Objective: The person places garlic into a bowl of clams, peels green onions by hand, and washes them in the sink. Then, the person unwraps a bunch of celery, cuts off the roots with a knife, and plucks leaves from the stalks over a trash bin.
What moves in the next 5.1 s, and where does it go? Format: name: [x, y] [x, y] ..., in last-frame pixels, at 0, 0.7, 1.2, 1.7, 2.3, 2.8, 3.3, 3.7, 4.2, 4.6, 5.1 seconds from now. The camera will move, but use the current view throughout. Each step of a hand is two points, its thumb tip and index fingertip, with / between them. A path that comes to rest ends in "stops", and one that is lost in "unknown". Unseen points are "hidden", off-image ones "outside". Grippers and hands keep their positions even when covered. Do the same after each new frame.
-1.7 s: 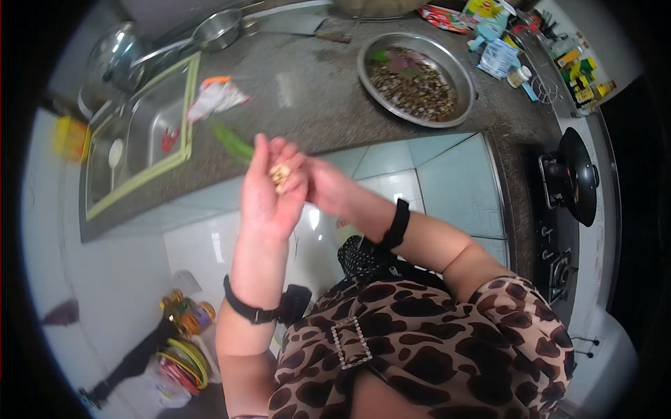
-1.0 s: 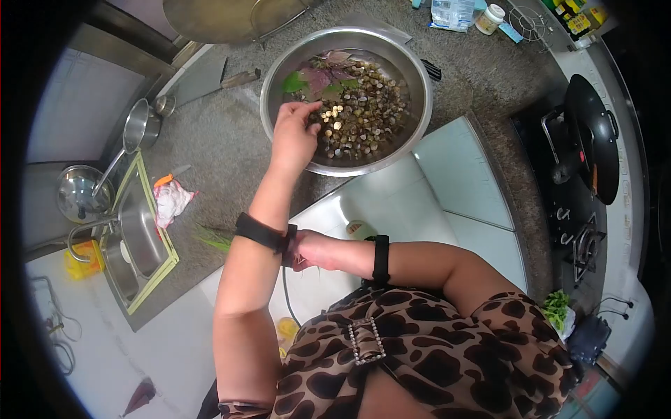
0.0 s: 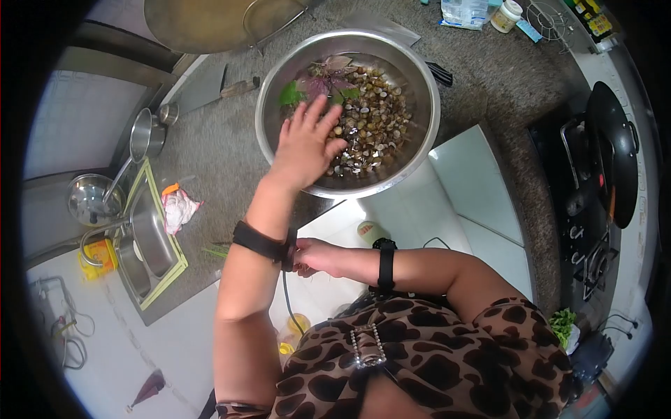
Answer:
bunch of green onions: [222, 251] [187, 192] [176, 235] [260, 348] [318, 328] [325, 322] [337, 368] [337, 376] [326, 414] outside outside
single green onion: hidden [327, 256] [327, 256] [327, 256] [327, 256] [328, 255] [341, 318] [329, 288] hidden hidden hidden
left hand: [340, 142]/[334, 106] [158, 217]/[146, 209] [183, 231]/[169, 227] [262, 340]/[260, 332] [322, 324]/[321, 321] [329, 323]/[328, 320] [337, 361]/[333, 359] [337, 369]/[334, 367] [325, 412]/[315, 404] outside outside
right hand: [286, 257]/[287, 260] [227, 206]/[225, 205] [198, 234]/[197, 231] [265, 332]/[267, 330] [328, 282]/[328, 278] [330, 277]/[328, 276] [328, 334]/[329, 329] [311, 310]/[313, 308] [319, 411]/[320, 417] outside outside

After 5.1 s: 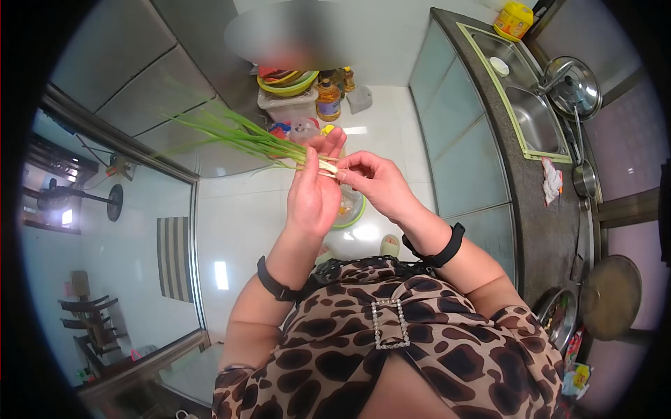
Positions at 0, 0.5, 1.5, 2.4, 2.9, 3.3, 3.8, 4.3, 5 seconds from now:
bunch of green onions: [262, 145] [297, 148] [269, 147] [286, 140] [296, 141] [265, 161] [264, 170] [237, 201] [262, 177]
left hand: [308, 149]/[323, 136] [351, 137]/[361, 133] [334, 132]/[336, 127] [320, 136]/[329, 130] [318, 134]/[331, 130] [315, 138]/[314, 132] [319, 142]/[317, 134] [277, 183]/[277, 178] [290, 195]/[293, 195]
right hand: [341, 176]/[340, 169] [383, 152]/[383, 144] [356, 135]/[357, 134] [351, 146]/[349, 149] [354, 139]/[350, 140] [340, 134]/[344, 131] [345, 129]/[343, 131] [335, 151]/[335, 150] [318, 166]/[313, 171]

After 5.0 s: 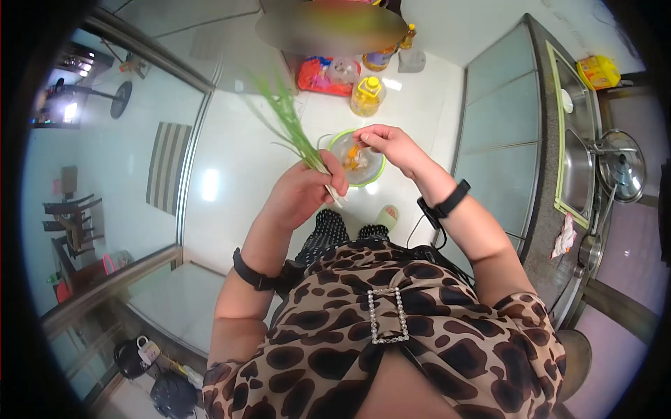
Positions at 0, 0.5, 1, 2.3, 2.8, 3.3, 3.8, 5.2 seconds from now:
bunch of green onions: [300, 141] [443, 135] [475, 150] [473, 144] [480, 146] [446, 142] [435, 130] [421, 121]
left hand: [329, 176]/[333, 176] [438, 172]/[439, 181] [460, 196]/[459, 207] [448, 176]/[459, 191] [451, 169]/[457, 174] [438, 161]/[440, 164] [409, 147]/[417, 163] [401, 148]/[413, 164]
right hand: [363, 136]/[355, 137] [442, 161]/[432, 162] [500, 160]/[499, 150] [547, 159]/[545, 149] [512, 164]/[507, 152] [470, 145]/[474, 138] [495, 101]/[498, 96] [490, 102]/[483, 95]

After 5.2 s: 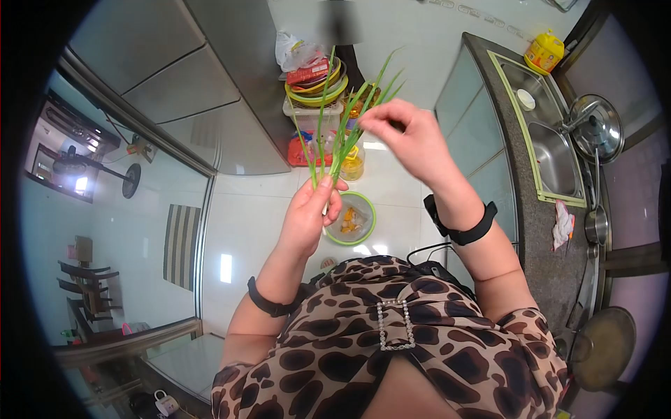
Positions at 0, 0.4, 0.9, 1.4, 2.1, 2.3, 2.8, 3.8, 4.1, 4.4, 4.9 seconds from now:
bunch of green onions: [338, 155] [341, 154] [341, 152] [341, 145] [314, 146] [284, 145] [260, 190] [259, 216] [263, 214] [267, 211] [275, 208]
wilted onion leaf: hidden hidden hidden [416, 87] [419, 97] [405, 112] [342, 174] hidden hidden hidden hidden
left hand: [327, 178]/[343, 189] [330, 173]/[346, 185] [330, 174]/[346, 184] [330, 178]/[344, 184] [303, 173]/[300, 175] [277, 169]/[291, 172] [258, 204]/[270, 204] [256, 224]/[265, 226] [259, 223]/[268, 225] [263, 220]/[272, 221] [270, 216]/[279, 219]
right hand: [370, 120]/[370, 118] [361, 142]/[362, 139] [361, 140]/[362, 137] [439, 80]/[429, 82] [464, 104]/[456, 97] [427, 106]/[417, 107] [350, 157]/[349, 161] [343, 206]/[347, 207] [345, 207]/[348, 209] [348, 208]/[348, 207] [343, 213]/[348, 204]

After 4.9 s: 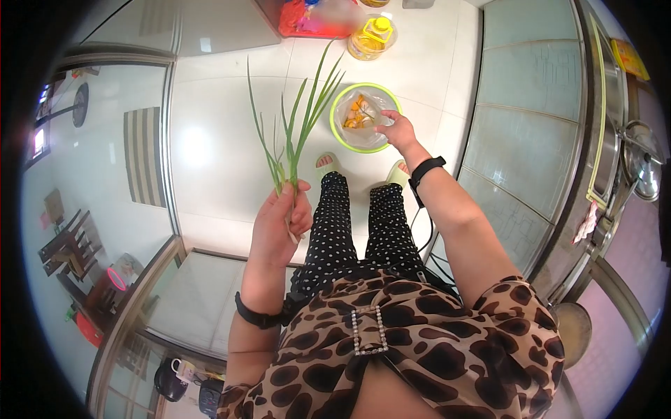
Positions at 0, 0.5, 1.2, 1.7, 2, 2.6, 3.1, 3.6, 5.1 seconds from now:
bunch of green onions: [290, 157] [298, 154] [300, 142] [579, 132] [640, 164] [638, 191] [603, 154] stops
left hand: [287, 182]/[305, 187] [293, 178]/[311, 184] [301, 167]/[322, 162] [563, 148]/[559, 172] [632, 148]/[626, 166] [630, 168]/[625, 172] [640, 105]/[637, 109] [634, 130]/[638, 134] [656, 157]/[653, 160]
right hand: [375, 128]/[382, 114] [386, 123]/[386, 114] [374, 120]/[369, 124] [582, 148]/[553, 142] [644, 164]/[639, 157] [640, 182]/[638, 174] [602, 159]/[600, 171] [624, 168]/[624, 163] [607, 144]/[605, 142]

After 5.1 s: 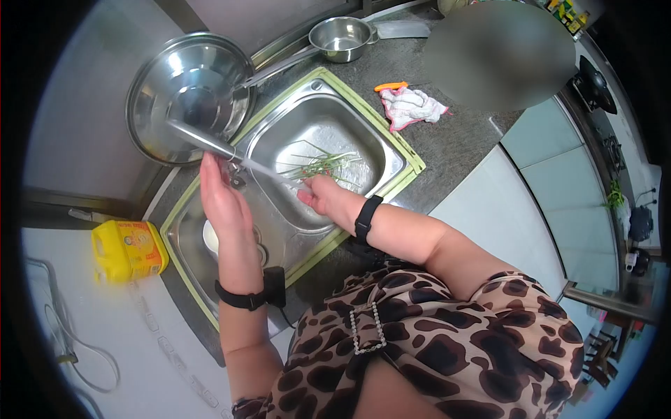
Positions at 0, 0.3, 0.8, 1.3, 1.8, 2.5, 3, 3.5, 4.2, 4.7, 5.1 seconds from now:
white cloth with pink trim: [412, 107] [412, 107] [412, 107] [409, 105] [367, 159] [404, 105] stops
curved steel faucet: [194, 134] [191, 115] [200, 107] [200, 107] [200, 107] [200, 107] [200, 107] [200, 107] [200, 107] [200, 107] hidden
left hand: [208, 159]/[210, 143] [227, 122]/[226, 109] [303, 136]/[303, 132] [351, 149]/[348, 153] [365, 152]/[378, 147] [252, 194]/[255, 188] [302, 180]/[310, 171] [362, 160]/[367, 158] [426, 147]/[429, 145] [497, 159]/[502, 158] [588, 154]/[589, 152]
right hand: [307, 181]/[303, 181] [313, 176]/[309, 178] [329, 142]/[326, 145] [405, 117]/[407, 101] [370, 162]/[373, 158] [383, 135]/[382, 110] [373, 170]/[375, 155] [439, 178]/[430, 174] [488, 183]/[481, 185] [508, 180]/[503, 183] [599, 177]/[592, 173]

